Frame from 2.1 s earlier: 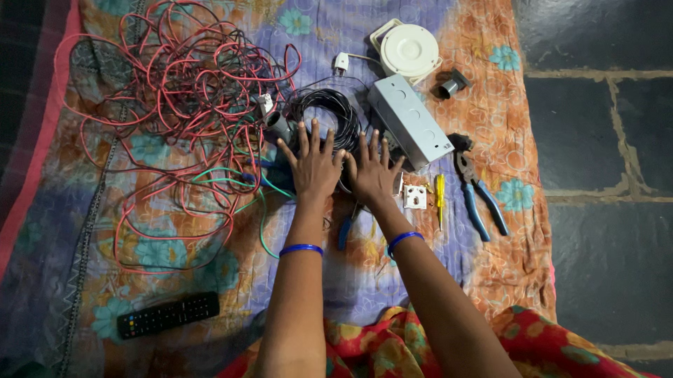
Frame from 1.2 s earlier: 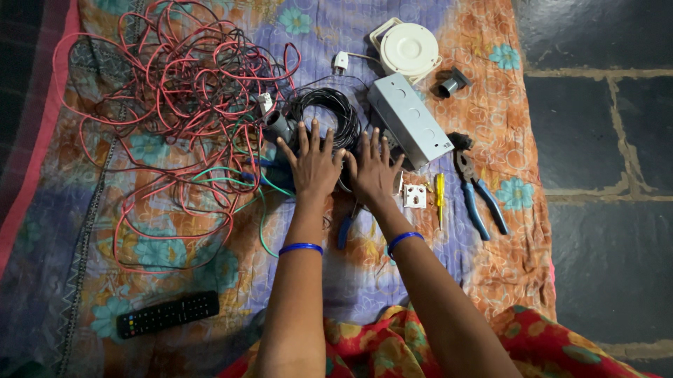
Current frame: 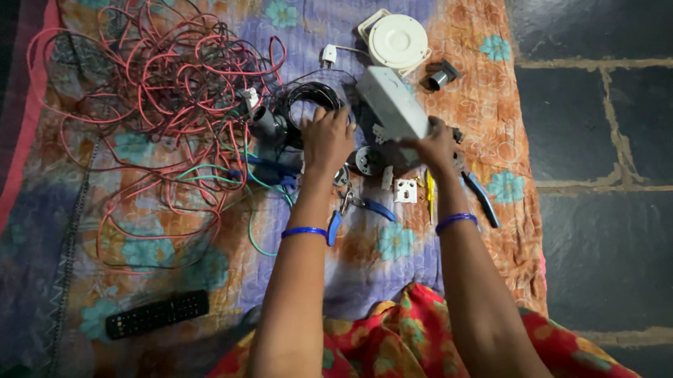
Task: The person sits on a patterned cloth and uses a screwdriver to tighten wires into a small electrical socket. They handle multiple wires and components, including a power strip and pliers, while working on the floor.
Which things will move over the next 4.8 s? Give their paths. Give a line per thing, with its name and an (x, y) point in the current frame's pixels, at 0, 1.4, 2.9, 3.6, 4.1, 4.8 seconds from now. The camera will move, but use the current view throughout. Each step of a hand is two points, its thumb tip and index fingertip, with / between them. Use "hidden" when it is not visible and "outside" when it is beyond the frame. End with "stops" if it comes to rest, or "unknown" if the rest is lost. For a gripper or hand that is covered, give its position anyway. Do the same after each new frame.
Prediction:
small white switch: hidden (340, 110) (370, 140) stops
black socket base with red wire: (456, 135) (456, 135) (430, 131) (388, 133) (390, 133) (377, 140)
black round socket cap: (453, 139) (453, 139) (445, 126) (397, 138) (394, 133) (419, 129)
left hand: (352, 126)/(346, 109) (334, 93)/(333, 92) (403, 135)/(396, 123) (391, 130)/(385, 123) (384, 117)/(377, 130) (367, 121)/(373, 143)
right hand: (399, 141)/(426, 119) (390, 148)/(424, 115) (443, 129)/(436, 130) (403, 124)/(403, 148) (402, 119)/(390, 142) (414, 133)/(427, 122)

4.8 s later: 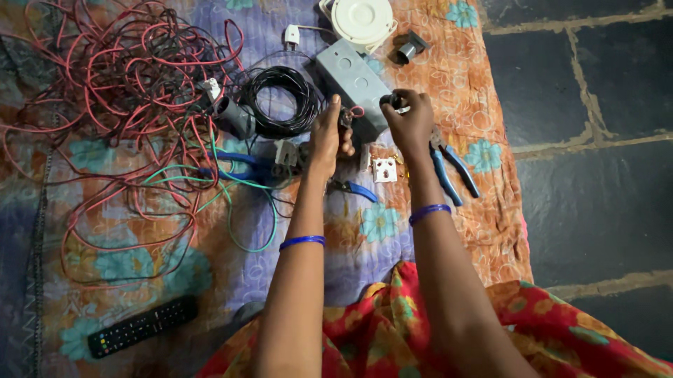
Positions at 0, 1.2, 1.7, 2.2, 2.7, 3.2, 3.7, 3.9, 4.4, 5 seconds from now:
yellow screwdriver: hidden (439, 139) (411, 115) (441, 116) (406, 163) (435, 160) (433, 164) (433, 164) (426, 171) (426, 170)
white square socket: (385, 170) (385, 170) (385, 170) (385, 170) (385, 170) (385, 170) (385, 170) (390, 167) (390, 166) (390, 154)
black socket base with red wire: (347, 117) (339, 137) (338, 137) (339, 134) (352, 156) hidden hidden hidden hidden hidden
left hand: (336, 97)/(344, 120) (326, 123)/(336, 128) (326, 129)/(333, 125) (330, 130)/(335, 124) (358, 165)/(351, 152) (349, 167)/(354, 164) (383, 166)/(386, 150) (380, 172)/(392, 151) (374, 175)/(388, 158) (395, 172)/(381, 145)
right hand: (386, 106)/(399, 94) (452, 128)/(448, 123) (428, 107)/(433, 102) (431, 122)/(432, 117) (397, 165)/(400, 157) (419, 161)/(418, 158) (418, 157)/(413, 154) (417, 156)/(411, 153) (419, 156)/(410, 152) (427, 149)/(415, 147)

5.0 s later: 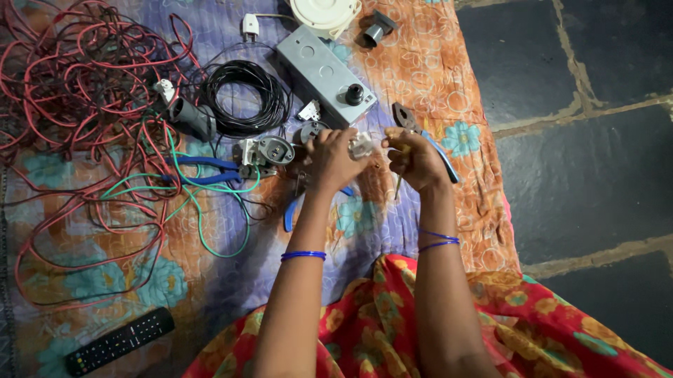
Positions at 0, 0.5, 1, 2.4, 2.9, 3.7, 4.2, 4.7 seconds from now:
yellow screwdriver: (403, 158) (405, 155) (412, 153) (413, 139) (413, 136) (414, 138) (413, 135) (414, 128)
white square socket: (361, 146) (355, 120) (362, 126) (367, 127) (368, 124) (369, 117) stops
left hand: (371, 161)/(355, 132) (337, 116)/(351, 122) (361, 133)/(360, 121) (369, 143)/(363, 107) (370, 130)/(367, 103) (367, 114)/(365, 104) (371, 118)/(370, 102) (371, 112)/(371, 100)
right hand: (403, 135)/(390, 133) (400, 134)/(391, 131) (403, 135)/(395, 140) (395, 133)/(386, 134) (390, 130)/(386, 131) (394, 129)/(389, 129) (390, 126)/(388, 126) (388, 123)/(386, 123)

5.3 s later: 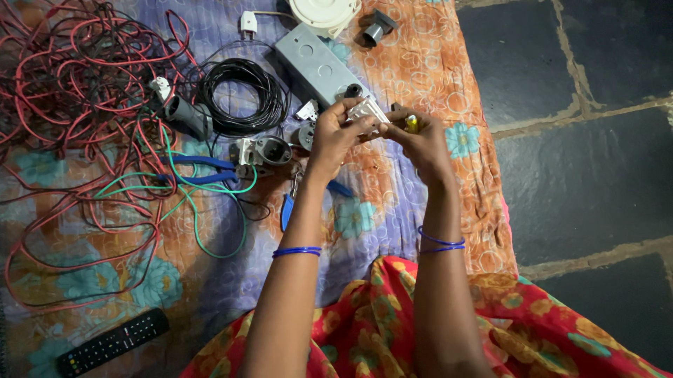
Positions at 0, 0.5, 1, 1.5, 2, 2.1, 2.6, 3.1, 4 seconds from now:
yellow screwdriver: (412, 125) (413, 126) (411, 138) (414, 141) (412, 140) (416, 138) (414, 128) (422, 136) (408, 129)
white square socket: (368, 113) (368, 117) (370, 120) (382, 132) (370, 135) stops
small white switch: (307, 110) (307, 110) (307, 110) (307, 110) (308, 107) (310, 108) (303, 95) (339, 109) (374, 137)
left hand: (368, 118)/(366, 104) (369, 119)/(368, 104) (360, 116)/(367, 105) (299, 105)/(297, 98) (302, 111)/(302, 107) (301, 107)/(301, 106) (300, 103)/(307, 100) (327, 115)/(344, 109) (376, 144)/(369, 132)
right hand: (383, 126)/(385, 122) (383, 127)/(384, 124) (387, 128)/(386, 130) (395, 142)/(394, 144) (391, 140)/(395, 137) (396, 137)/(397, 136) (393, 123)/(392, 123) (403, 135)/(405, 141) (390, 129)/(389, 131)

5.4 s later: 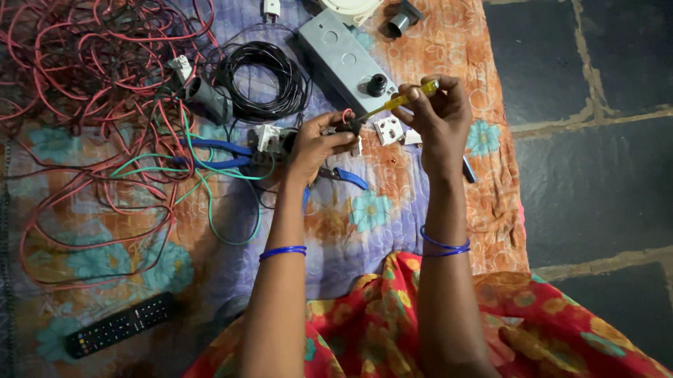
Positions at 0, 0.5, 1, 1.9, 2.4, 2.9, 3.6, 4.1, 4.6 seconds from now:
yellow screwdriver: (402, 100) (402, 95) (404, 92) (402, 80) (399, 81) (399, 80) (410, 74) stops
black socket base with red wire: (349, 124) (355, 119) (357, 119) (359, 115) (359, 114) (359, 113) (358, 107) stops
left hand: (351, 136)/(353, 118) (358, 133)/(361, 113) (358, 130)/(363, 114) (364, 132)/(364, 111) (367, 127)/(365, 107) (368, 128)/(367, 106) (367, 121)/(366, 98) stops
right hand: (416, 91)/(425, 81) (413, 83)/(426, 74) (417, 78)/(427, 66) (410, 74)/(424, 36) (413, 61)/(414, 43) (411, 59)/(413, 39) (438, 50)/(443, 31) (429, 51)/(440, 36) (429, 50)/(438, 38)

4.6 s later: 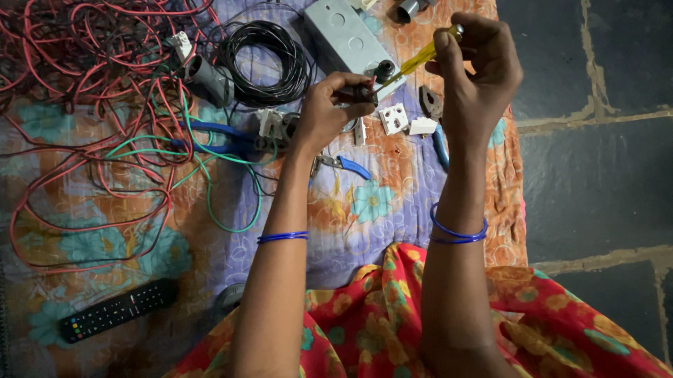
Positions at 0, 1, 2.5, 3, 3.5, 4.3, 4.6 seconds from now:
yellow screwdriver: (420, 59) (456, 43) (349, 88) (351, 89) (356, 88) stops
black socket base with red wire: (364, 93) (342, 63) (291, 67) (292, 67) (297, 65) (303, 65) (304, 63)
left hand: (375, 109)/(371, 81) (327, 56)/(336, 45) (274, 13)/(299, 64) (277, 13)/(301, 62) (288, 12)/(305, 63) (298, 9)/(307, 60) (298, 6)/(307, 59)
right hand: (444, 34)/(453, 22) (497, 30)/(506, 26) (344, 87)/(344, 76) (344, 89)/(346, 77) (347, 90)/(348, 77) (352, 89)/(358, 79) (349, 93)/(359, 79)

